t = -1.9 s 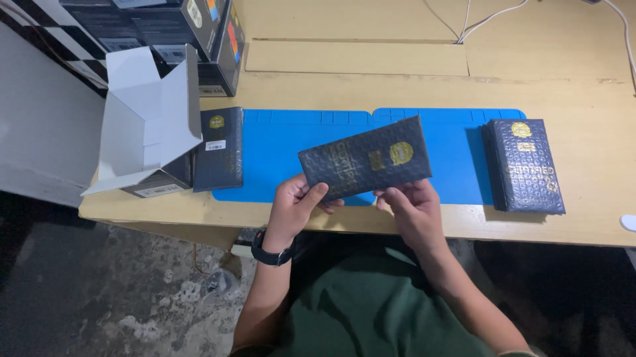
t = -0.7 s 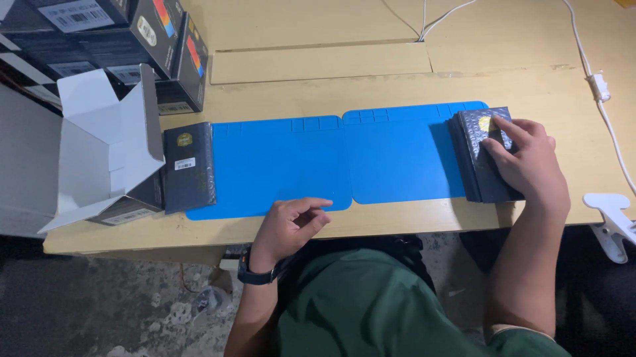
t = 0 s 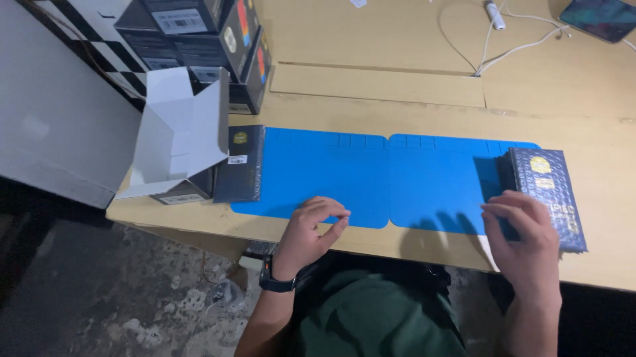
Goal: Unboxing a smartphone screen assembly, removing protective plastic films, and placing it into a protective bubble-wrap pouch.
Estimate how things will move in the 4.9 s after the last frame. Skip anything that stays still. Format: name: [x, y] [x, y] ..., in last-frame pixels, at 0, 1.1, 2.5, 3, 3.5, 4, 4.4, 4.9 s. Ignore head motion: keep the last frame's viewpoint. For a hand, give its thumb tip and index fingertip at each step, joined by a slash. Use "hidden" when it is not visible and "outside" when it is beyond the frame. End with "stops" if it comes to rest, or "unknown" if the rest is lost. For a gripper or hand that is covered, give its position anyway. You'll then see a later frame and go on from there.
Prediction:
dark bubble-wrap pouch with barcode sticker: [240, 163] [247, 168] [368, 190] [372, 198] [375, 194] [372, 197] [374, 203] [374, 214]
left hand: [347, 221]/[350, 218] [259, 196]/[242, 187] [332, 203]/[313, 159] [338, 216]/[339, 185] [334, 214]/[333, 184] [326, 219]/[329, 194] [326, 219]/[329, 194] [344, 228]/[321, 173]
right hand: [486, 215]/[483, 210] [398, 230]/[393, 230] [405, 225]/[409, 200] [422, 215]/[425, 219] [442, 207]/[447, 209] [440, 206]/[428, 194] [427, 214]/[423, 211] [412, 232]/[408, 222]

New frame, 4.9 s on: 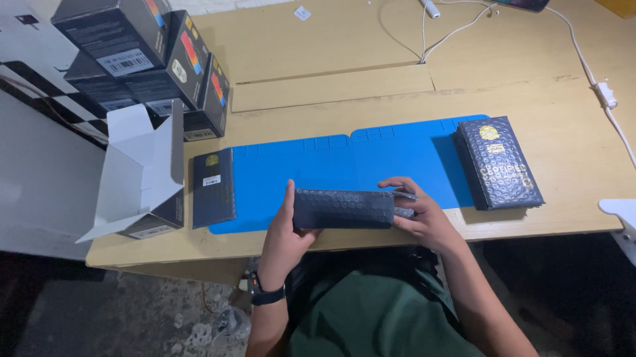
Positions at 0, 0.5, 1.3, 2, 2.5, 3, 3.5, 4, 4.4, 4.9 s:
dark bubble-wrap pouch with barcode sticker: [344, 209] [340, 207] [303, 160] [303, 190] [335, 222] [334, 198] [328, 182] [330, 165] stops
black smartphone screen assembly: [403, 211] [403, 210] [421, 172] [426, 161] [426, 164] [419, 167] [396, 180] [367, 199] stops
clear protective film with yellow label: hidden hidden [423, 173] [428, 162] [428, 165] [421, 168] [397, 180] [368, 199] stops
left hand: [321, 228]/[288, 181] [317, 227]/[295, 188] [290, 204]/[235, 180] [266, 211]/[231, 197] [301, 241]/[296, 245] [312, 245]/[329, 235] [330, 232]/[334, 216] [327, 222]/[324, 225] [325, 222]/[323, 225] [328, 229]/[323, 229]
right hand: [382, 219]/[377, 211] [383, 212]/[383, 210] [462, 181]/[463, 182] [466, 179]/[466, 178] [467, 182]/[467, 181] [463, 181]/[462, 180] [438, 182]/[437, 180] [414, 195]/[410, 191] [414, 189]/[414, 181] [415, 193]/[416, 191]

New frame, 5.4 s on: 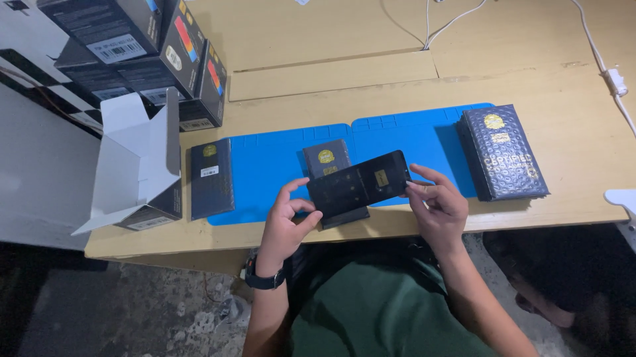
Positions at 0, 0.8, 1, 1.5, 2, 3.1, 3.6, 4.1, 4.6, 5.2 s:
black smartphone screen assembly: [359, 184] [354, 176] [350, 174] [342, 172] [335, 174] [334, 179] stops
clear protective film with yellow label: [360, 184] [346, 181] [346, 182] [341, 193] [336, 205] [341, 212] [342, 213] [344, 216] [345, 213] [341, 219]
left hand: [319, 214]/[307, 182] [312, 211]/[296, 173] [309, 209]/[292, 170] [299, 203]/[285, 169] [294, 201]/[280, 169] [293, 204]/[285, 177] [290, 203]/[284, 178] [293, 204]/[287, 177] stops
right hand: [409, 189]/[409, 186] [401, 189]/[400, 190] [396, 194]/[394, 194] [391, 205]/[390, 206] [393, 203]/[390, 205] [390, 206]/[388, 210] [391, 211]/[391, 212] [394, 214]/[395, 217] [393, 207]/[393, 210] [391, 216]/[392, 220]

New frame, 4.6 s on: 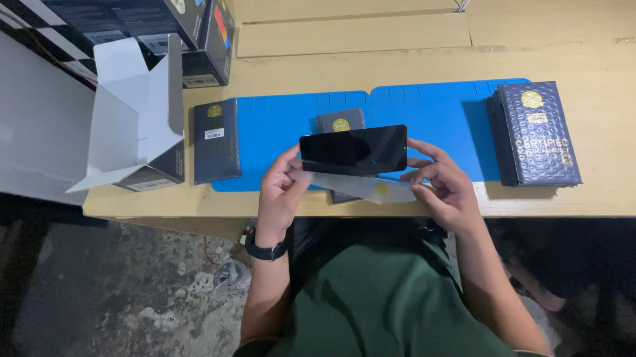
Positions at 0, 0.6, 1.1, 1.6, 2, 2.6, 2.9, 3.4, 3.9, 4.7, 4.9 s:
clear protective film with yellow label: [359, 187] [354, 194] [349, 195] [351, 200] [348, 201] [349, 202] [345, 203] [349, 201] [350, 207] stops
left hand: [304, 175]/[298, 147] [307, 173]/[298, 142] [307, 174]/[301, 143] [311, 178]/[304, 145] [313, 180]/[305, 145] [309, 179]/[303, 146] [311, 177]/[305, 146] [309, 178]/[305, 148] [310, 182]/[308, 152] stops
right hand: [412, 185]/[412, 188] [409, 195]/[410, 198] [393, 205]/[395, 207] [387, 212]/[385, 216] [383, 212]/[382, 214] [389, 211]/[389, 213] [384, 207]/[384, 210] [387, 209]/[388, 210] [386, 208]/[386, 211] [388, 202]/[388, 209] [388, 201]/[389, 209]

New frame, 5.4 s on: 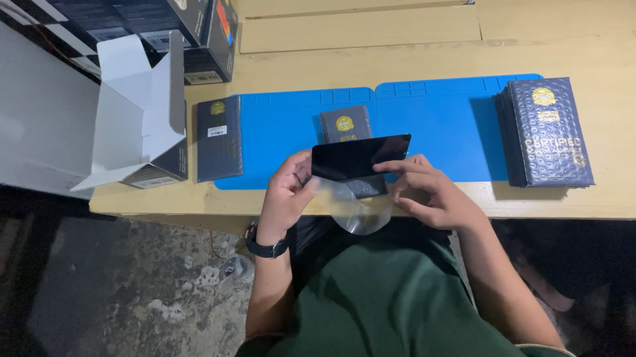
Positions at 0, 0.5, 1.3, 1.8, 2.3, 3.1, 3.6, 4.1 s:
right hand: [396, 198]/[395, 206] [395, 193]/[395, 203] [389, 197]/[388, 196] [392, 191]/[389, 193] [394, 185]/[390, 191] [391, 185]/[390, 189] [392, 182]/[388, 186] [395, 179]/[391, 186]

